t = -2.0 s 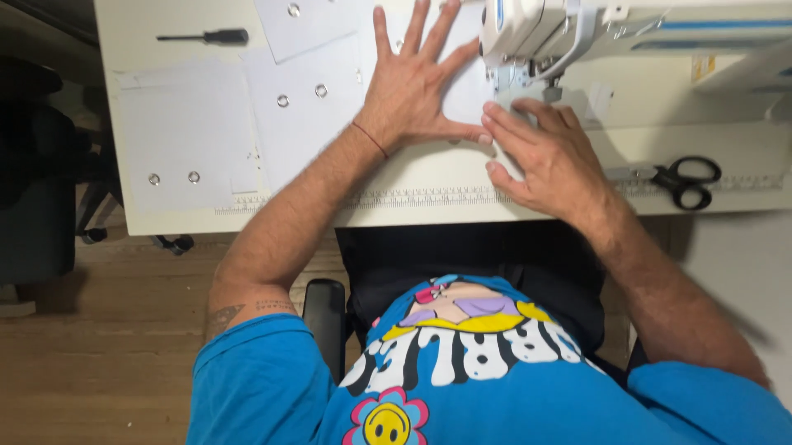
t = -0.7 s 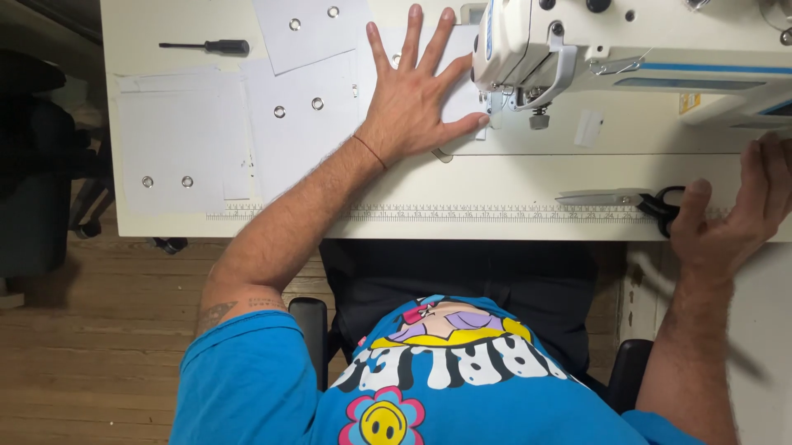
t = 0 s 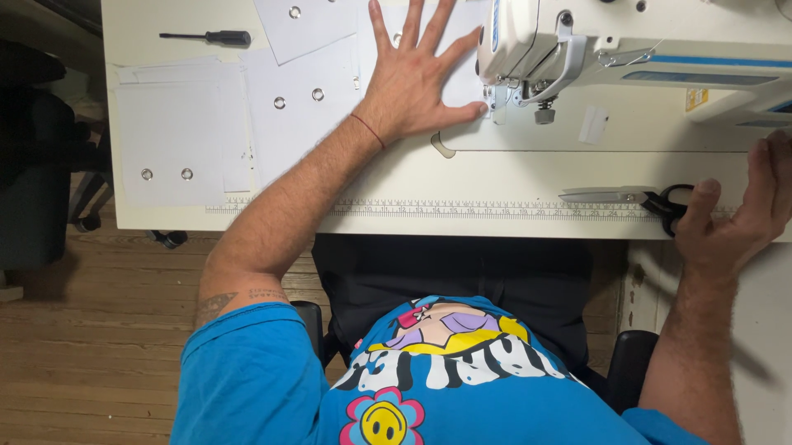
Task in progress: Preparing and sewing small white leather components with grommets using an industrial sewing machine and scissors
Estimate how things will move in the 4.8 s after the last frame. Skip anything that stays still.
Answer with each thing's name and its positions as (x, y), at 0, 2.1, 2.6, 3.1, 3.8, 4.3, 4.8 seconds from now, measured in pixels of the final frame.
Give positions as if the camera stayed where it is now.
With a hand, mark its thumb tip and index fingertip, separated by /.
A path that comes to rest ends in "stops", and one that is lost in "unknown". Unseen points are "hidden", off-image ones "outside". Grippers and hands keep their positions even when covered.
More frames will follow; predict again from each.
white leather piece with grommets: (424, 62) (249, 213) (249, 213) (249, 213) (409, 33) (405, 33) (390, 25)
left hand: (488, 106)/(481, 27) outside outside outside (449, 63)/(465, 28) (446, 58)/(467, 27) (433, 44)/(436, 3)

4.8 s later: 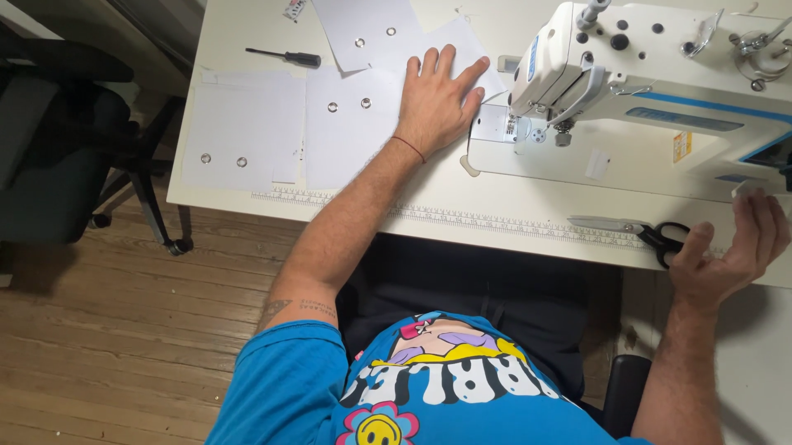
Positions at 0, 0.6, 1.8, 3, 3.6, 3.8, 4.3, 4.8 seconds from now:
black-handled scissors: (642, 230) (642, 230) (484, 144) (525, 212) (638, 207) (671, 206) stops
white leather piece with grommets: (448, 68) (432, 65) (436, 60) hidden (348, 22) stops
white leather piece with grommets: (349, 127) (349, 127) (349, 127) (349, 127) (355, 174) (378, 205) (482, 221) (483, 220)
left hand: (479, 89)/(484, 59) (467, 81)/(461, 46) (477, 67)/(473, 66) unknown
right hand: (708, 223)/(737, 195) (686, 252)/(683, 235) (503, 146)/(471, 187) (533, 246)/(543, 238) unknown

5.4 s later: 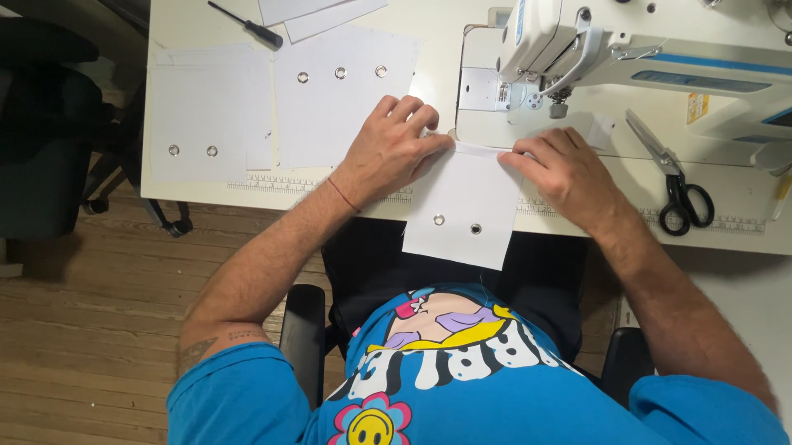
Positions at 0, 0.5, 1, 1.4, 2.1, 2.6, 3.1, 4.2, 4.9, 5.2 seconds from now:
white leather piece with grommets: (462, 205) (449, 210) (459, 180) (455, 150) (455, 143) (453, 150) (449, 147) (453, 135) (454, 126) (453, 116)
left hand: (441, 146)/(444, 145) (464, 213)/(461, 150) (496, 204)/(506, 148) (498, 172)/(507, 119) (497, 170)/(507, 114) (497, 164)/(507, 117) (503, 158)/(506, 114) (503, 150)/(486, 85) (504, 141)/(487, 74) (504, 132)/(488, 65)
right hand: (515, 156)/(510, 157) (504, 223)/(498, 204) (497, 249)/(496, 219) (477, 238)/(489, 186) (475, 236)/(493, 188) (462, 249)/(491, 187) (661, 194)/(728, 158) (669, 183)/(712, 165) (468, 237)/(489, 177) (466, 234)/(490, 171)

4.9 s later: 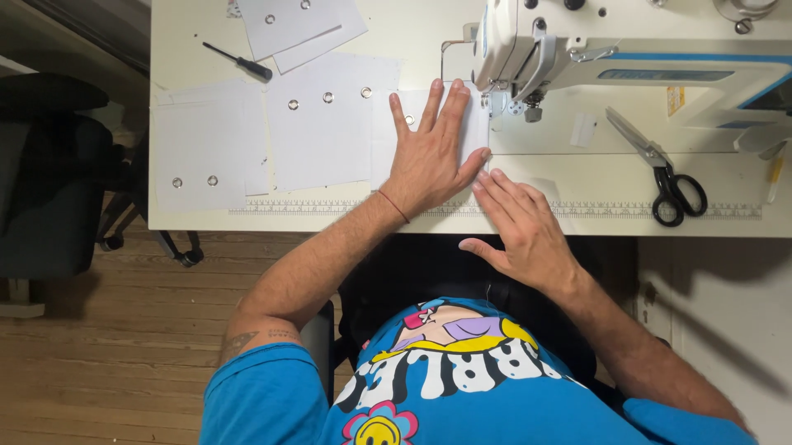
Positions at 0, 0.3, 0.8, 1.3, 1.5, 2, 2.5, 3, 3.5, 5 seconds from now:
white leather piece with grommets: (429, 138) (428, 129) (430, 115) (429, 97) (428, 90) (422, 72) (425, 55) (422, 46) (419, 40) (403, 24)
left hand: (487, 148)/(465, 87) (487, 140)/(465, 79) (487, 124)/(475, 76) (484, 125)/(479, 81) (478, 126)/(474, 78) (473, 120)/(475, 65) (475, 107)/(478, 49) (474, 94)/(478, 32) (472, 86)/(477, 24) (454, 54)/outside
right hand: (459, 244)/(474, 184) (457, 241)/(475, 179) (457, 231)/(477, 166) (455, 222)/(477, 151) (455, 218)/(478, 147) (454, 207)/(477, 137) (621, 176)/(674, 130) (668, 174)/(734, 139) (685, 171)/(703, 153) (684, 187)/(691, 189)

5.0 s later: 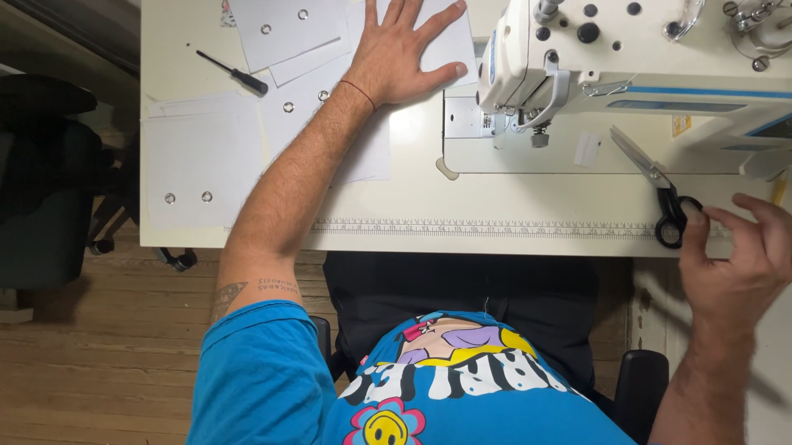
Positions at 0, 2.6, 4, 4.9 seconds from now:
black-handled scissors: (665, 189) hidden (715, 199) (715, 199)
white leather piece with grommets: (295, 121) (390, 296) (476, 244) (479, 241)
left hand: (463, 66)/(462, 4) (379, 291)/(399, 279) (445, 184)/(453, 179) (445, 199)/(444, 193)

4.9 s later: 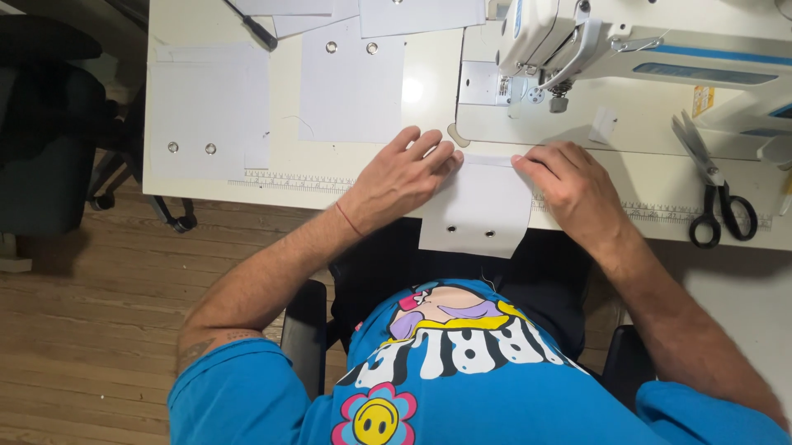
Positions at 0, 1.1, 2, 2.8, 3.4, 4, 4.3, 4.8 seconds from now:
white leather piece with grommets: (479, 205) (439, 168) (440, 133) (441, 132) (442, 130) (442, 118) (441, 116) (442, 127)
left hand: (448, 167)/(448, 161) (483, 198)/(499, 144) (495, 164)/(503, 110) (493, 151)/(507, 112) (497, 157)/(487, 123) (500, 143)/(482, 106) (498, 141)/(480, 108) (498, 154)/(481, 118)
right hand: (529, 166)/(523, 165) (488, 245)/(485, 214) (484, 215)/(488, 183) (484, 216)/(490, 179) (483, 219)/(493, 181) (645, 159)/(714, 132) (642, 173)/(716, 141) (641, 169)/(709, 148)

